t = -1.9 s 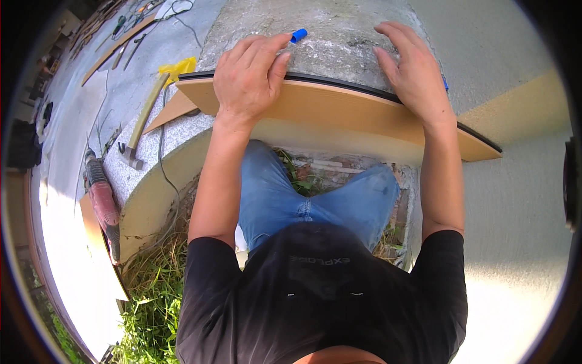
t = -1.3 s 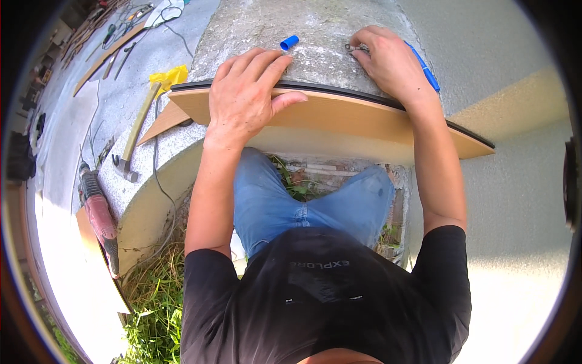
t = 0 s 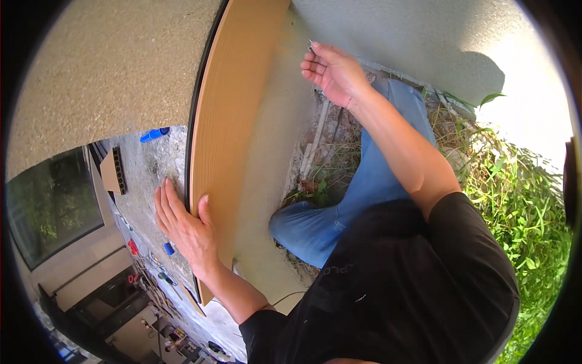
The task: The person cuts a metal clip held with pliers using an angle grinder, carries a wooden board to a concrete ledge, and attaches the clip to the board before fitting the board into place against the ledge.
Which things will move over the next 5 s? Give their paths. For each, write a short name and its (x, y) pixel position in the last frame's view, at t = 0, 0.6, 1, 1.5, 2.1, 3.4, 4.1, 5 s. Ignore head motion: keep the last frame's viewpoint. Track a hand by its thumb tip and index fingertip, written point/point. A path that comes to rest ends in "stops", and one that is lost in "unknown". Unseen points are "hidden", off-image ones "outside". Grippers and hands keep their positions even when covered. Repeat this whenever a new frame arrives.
tan wood-grain board with black edge: (227, 127) (162, 96) (124, 87) (99, 97) (97, 96) (110, 89) (106, 92) (91, 114)
small metal clip: (311, 46) (271, 59) (263, 55) (265, 55) (267, 56) (259, 38) (265, 38) (260, 37)
left hand: (207, 193)/(168, 179) (190, 216)/(146, 209) (177, 227)/(134, 222) (168, 242)/(126, 236) (171, 242)/(128, 236) (174, 239)/(132, 230) (172, 242)/(133, 233) (175, 248)/(140, 235)
right hand: (314, 48)/(310, 50) (280, 60)/(274, 55) (271, 61)/(268, 57) (261, 67)/(259, 71) (262, 69)/(259, 70) (263, 50)/(263, 57) stops

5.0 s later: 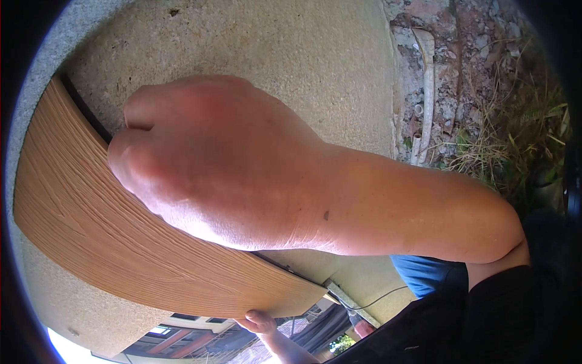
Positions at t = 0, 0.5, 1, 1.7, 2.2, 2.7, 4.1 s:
tan wood-grain board with black edge: (136, 241) (133, 219) (137, 213) (157, 195) (221, 238) (256, 232) (286, 233)
small metal clip: (141, 141) (139, 143) (141, 143) (155, 114) hidden hidden hidden
left hand: (248, 316)/(223, 300) (246, 312)/(220, 297) (248, 310)/(223, 293) (263, 297)/(223, 298) (263, 293)/(239, 296) (260, 298)/(234, 288) (272, 302)/(259, 300)
right hand: (154, 183)/(170, 177) (170, 133)/(175, 132) (163, 134)/(167, 134) (170, 138)/(168, 126) (178, 78)/(173, 74) (192, 15)/(192, 16) outside

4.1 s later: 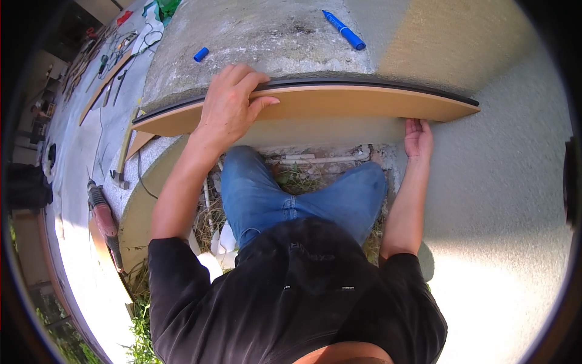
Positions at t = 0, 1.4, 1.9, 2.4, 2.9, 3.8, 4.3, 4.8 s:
tan wood-grain board with black edge: (309, 101) (282, 101) (255, 104) (258, 100) (246, 172) (276, 193) (270, 199) (262, 208)
small metal clip: hidden (383, 141) (299, 27) (299, 27) (299, 27) (299, 27) (305, 64) (313, 119)
left hand: (271, 102)/(263, 83) (222, 104)/(206, 85) (172, 116)/(135, 110) (162, 112)/(152, 103) (104, 184)/(103, 171) (247, 215)/(238, 202) (214, 231)/(217, 234) (229, 234)/(242, 237)
right hand: (422, 121)/(420, 116) (389, 140)/(388, 138) (378, 82)/(372, 69) (451, 83)/(447, 86) (451, 126)/(446, 136) (266, 155)/(286, 151) (303, 31)/(318, 25) (320, 122)/(318, 114)

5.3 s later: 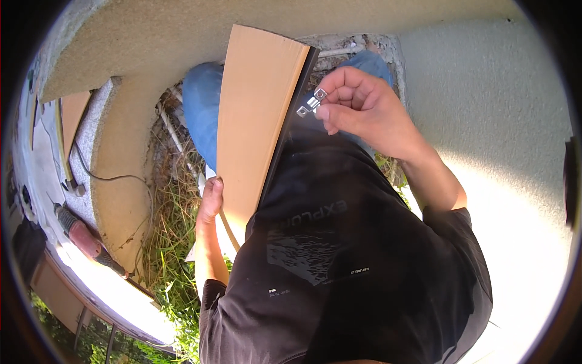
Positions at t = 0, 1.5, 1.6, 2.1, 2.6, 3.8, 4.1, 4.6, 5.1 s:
tan wood-grain board with black edge: (255, 127) (255, 124) (255, 125) (252, 127) (249, 129) (237, 128) (237, 127) (241, 128) (251, 128)
small metal clip: (312, 103) (287, 109) (286, 108) (283, 111) (281, 107) (270, 102) (274, 103) (281, 96) (293, 101)
left hand: (217, 180)/(232, 175) (222, 170)/(232, 173) (221, 166)/(233, 172) (221, 174)/(234, 176) (219, 172)/(234, 171) (216, 173)/(234, 169) stops
right hand: (320, 111)/(312, 95) (290, 114)/(291, 109) (292, 114)/(290, 114) (286, 118)/(291, 121) (280, 122)/(291, 122) (270, 118)/(274, 114) (273, 119)/(278, 114) (279, 102)/(289, 101) (303, 109)/(297, 102)

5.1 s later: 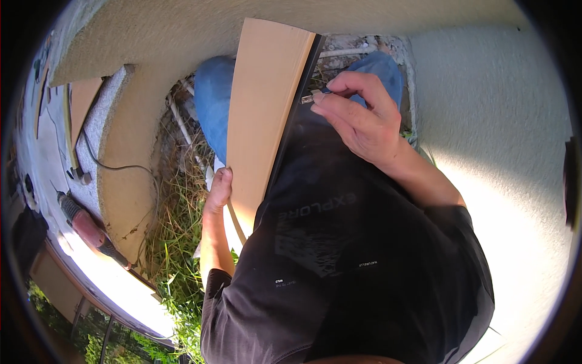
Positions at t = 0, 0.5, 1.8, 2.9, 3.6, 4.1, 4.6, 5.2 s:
tan wood-grain board with black edge: (262, 123) (267, 121) (262, 123) (421, 3) outside outside outside outside
small metal clip: (311, 97) (309, 98) (299, 106) hidden hidden hidden hidden hidden
left hand: (224, 169)/(242, 167) (231, 168)/(246, 170) (227, 168)/(242, 168) outside unknown
right hand: (319, 106)/(315, 98) (324, 110)/(311, 109) (304, 114)/(296, 116) (452, 49)/(434, 28) (470, 11)/outside (465, 17)/outside (465, 19)/outside (469, 24)/(452, 5)

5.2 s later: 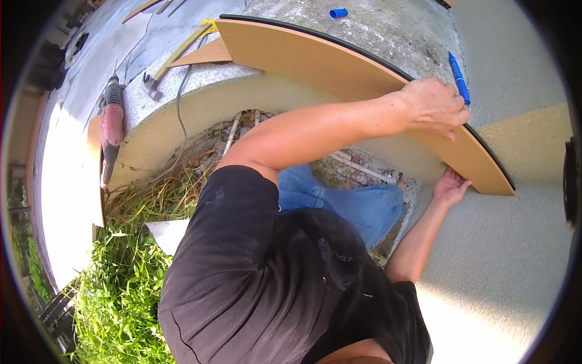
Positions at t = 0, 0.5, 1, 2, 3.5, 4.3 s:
tan wood-grain board with black edge: (364, 82) (370, 91) (370, 95) (420, 124) (461, 121) (483, 127)
left hand: (447, 139)/(446, 112) (246, 52)/(217, 30) (240, 52)/(239, 43) (390, 100)/(420, 64) (382, 85)/(415, 48) (386, 74)/(407, 27)
right hand: (471, 183)/(466, 166) (472, 181)/(469, 165) (468, 183)/(463, 167) (467, 176)/(455, 160) (464, 161)/(454, 153) (466, 162)/(468, 166)

